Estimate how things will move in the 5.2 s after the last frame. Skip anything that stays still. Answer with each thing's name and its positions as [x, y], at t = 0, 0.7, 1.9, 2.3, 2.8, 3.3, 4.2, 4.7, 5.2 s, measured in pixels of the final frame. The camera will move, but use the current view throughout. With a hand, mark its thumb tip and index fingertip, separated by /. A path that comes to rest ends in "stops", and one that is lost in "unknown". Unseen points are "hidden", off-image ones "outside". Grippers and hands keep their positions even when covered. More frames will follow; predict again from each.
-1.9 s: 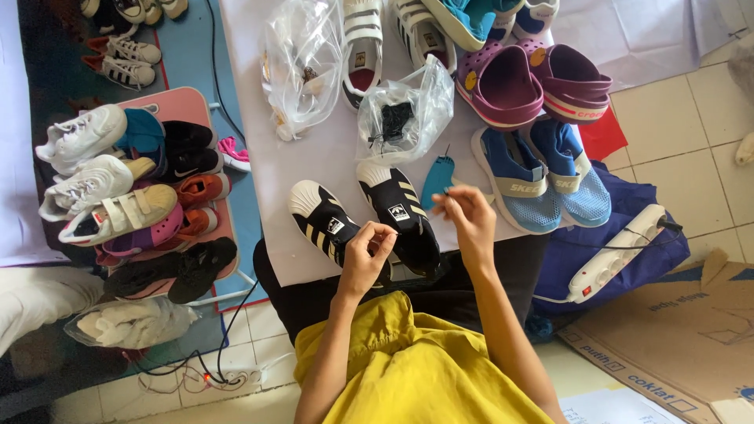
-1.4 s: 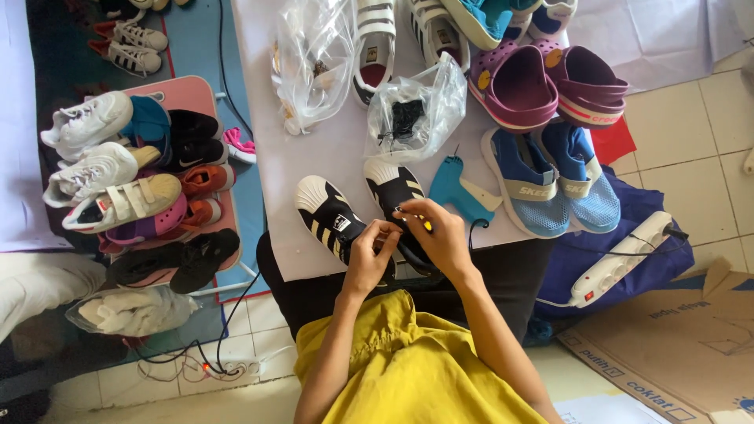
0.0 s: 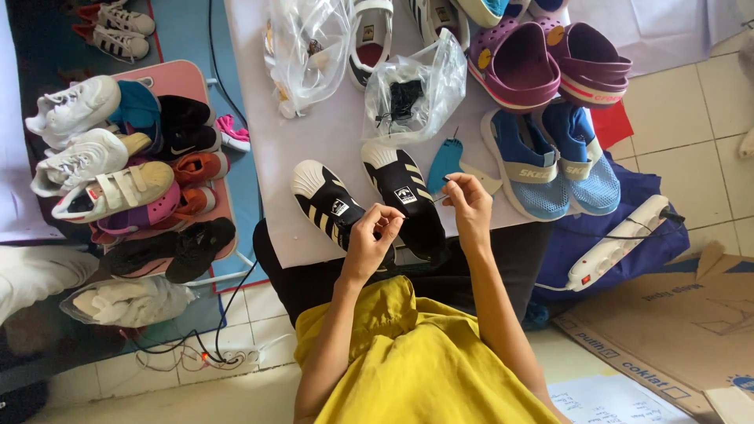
left hand: [402, 219]/[403, 219] [393, 223]/[394, 223] [403, 213]/[402, 211] [399, 206]/[398, 205] [394, 210]/[393, 209] [395, 210]/[395, 210] [397, 211]/[397, 211] [396, 212]/[396, 212] [393, 203]/[392, 203]
right hand: [451, 183]/[449, 178] [442, 188]/[439, 184] [427, 197]/[426, 186] [410, 205]/[410, 193] [416, 202]/[413, 195] [412, 204]/[410, 197] stops

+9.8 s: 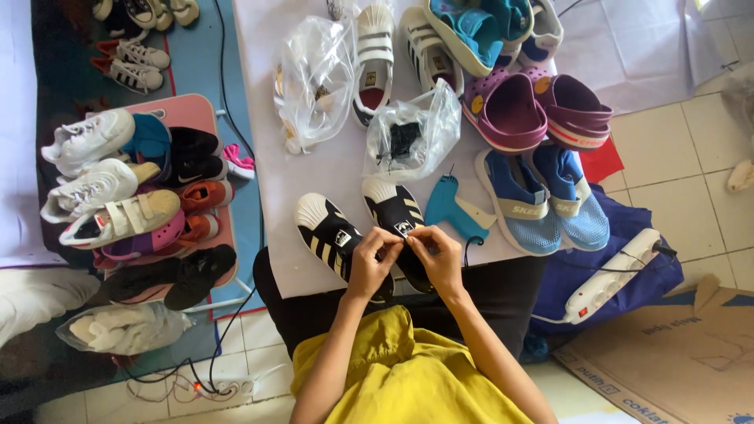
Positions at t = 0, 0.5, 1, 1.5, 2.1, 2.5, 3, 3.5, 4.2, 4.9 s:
left hand: [404, 243]/[403, 241] [404, 242]/[403, 241] [407, 244]/[404, 240] [408, 244]/[405, 240] [405, 243]/[404, 239] [405, 243]/[404, 240] [400, 239]/[398, 238] [394, 240]/[392, 239] [405, 251]/[402, 249] [428, 279]/[428, 278]
right hand: [407, 238]/[408, 235] [407, 238]/[407, 234] [408, 236]/[408, 233] [407, 236]/[408, 233] [404, 239]/[406, 236] [404, 241]/[405, 238] [425, 228]/[420, 225] [432, 221]/[425, 219] [435, 223]/[433, 215] [427, 224]/[423, 217]

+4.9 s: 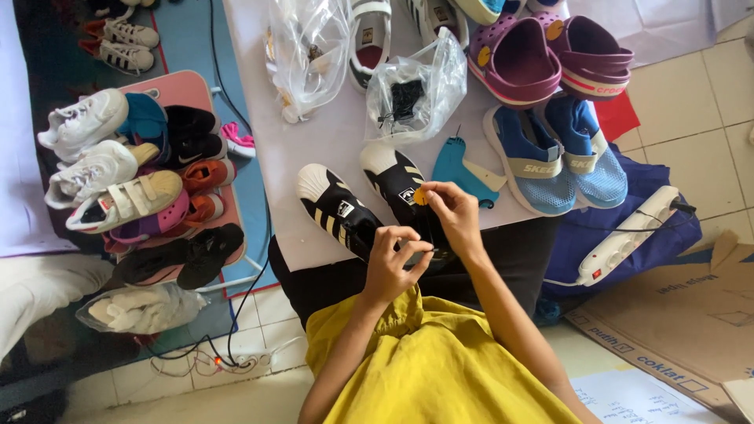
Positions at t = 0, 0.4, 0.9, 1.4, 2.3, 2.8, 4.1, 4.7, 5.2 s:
black slip-on sneaker with cream stripes: [405, 196] [401, 200] [400, 203] [405, 203] [412, 207] stops
round yellow tag with black string: [421, 197] [410, 192] [426, 206] [426, 206] [434, 210] [431, 208] [406, 198] [420, 189] [426, 197]
left hand: [430, 249]/[429, 247] [432, 245]/[426, 244] [432, 246]/[427, 246] [449, 246]/[438, 251] [403, 215]/[437, 198] [411, 213]/[428, 205] [396, 197]/[402, 184] [412, 183]/[422, 171] [423, 188]/[425, 186]
right hand: [427, 192]/[423, 185] [419, 192]/[410, 180] [438, 209]/[442, 208] [442, 233]/[433, 232] [454, 233]/[447, 212] [459, 229]/[453, 221] [438, 220]/[434, 215] stops

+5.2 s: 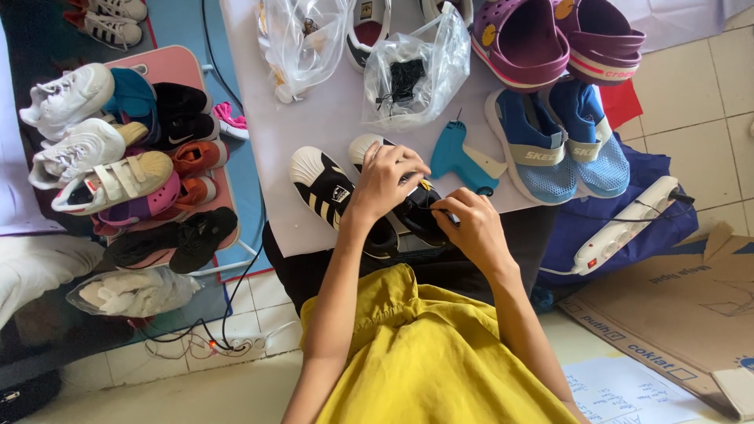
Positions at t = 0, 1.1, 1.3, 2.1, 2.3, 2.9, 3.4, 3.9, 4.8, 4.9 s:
black slip-on sneaker with cream stripes: [410, 197] [408, 190] [407, 190] [408, 192] [406, 193] [405, 199] [403, 193] [402, 191] [403, 182] [400, 181]
round yellow tag with black string: [425, 185] [427, 192] [428, 193] [430, 191] [429, 191] [424, 186] [401, 182] [399, 181] [417, 193] [419, 194]
left hand: [422, 176]/[425, 174] [412, 208]/[418, 189] [410, 204]/[421, 189] [408, 181]/[411, 178] [406, 189]/[410, 187] [420, 165]/[429, 161] [402, 179]/[399, 162] [400, 181]/[396, 167] [414, 194]/[424, 185] [424, 204]/[434, 189]
right hand: [435, 212]/[435, 209] [449, 210]/[449, 203] [442, 214]/[440, 208] [436, 214]/[438, 210] [448, 204]/[449, 199] [433, 199]/[431, 194] [426, 208]/[428, 204] [426, 215]/[430, 213] [446, 203]/[442, 209] [448, 201]/[446, 208]

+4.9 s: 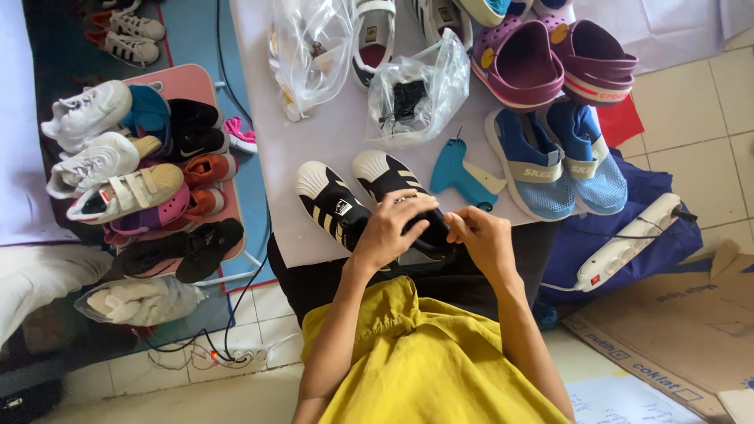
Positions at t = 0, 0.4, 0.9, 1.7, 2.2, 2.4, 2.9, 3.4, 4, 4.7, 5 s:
left hand: [428, 220]/[438, 206] [435, 219]/[436, 214] [430, 221]/[428, 207] [432, 217]/[430, 217] [432, 220]/[428, 214] [431, 220]/[430, 218] [432, 215]/[440, 204] [440, 215]/[434, 215] [447, 220]/[445, 217] [460, 228]/[453, 228] [460, 229]/[453, 228]
right hand: [452, 217]/[450, 224] [460, 213]/[450, 206] [436, 223]/[433, 204] [441, 215]/[436, 209] [440, 226]/[424, 206] [434, 221]/[432, 207] [451, 221]/[449, 211] [464, 217]/[461, 205] [466, 217]/[464, 212] [460, 219]/[460, 232] [462, 223]/[462, 226]

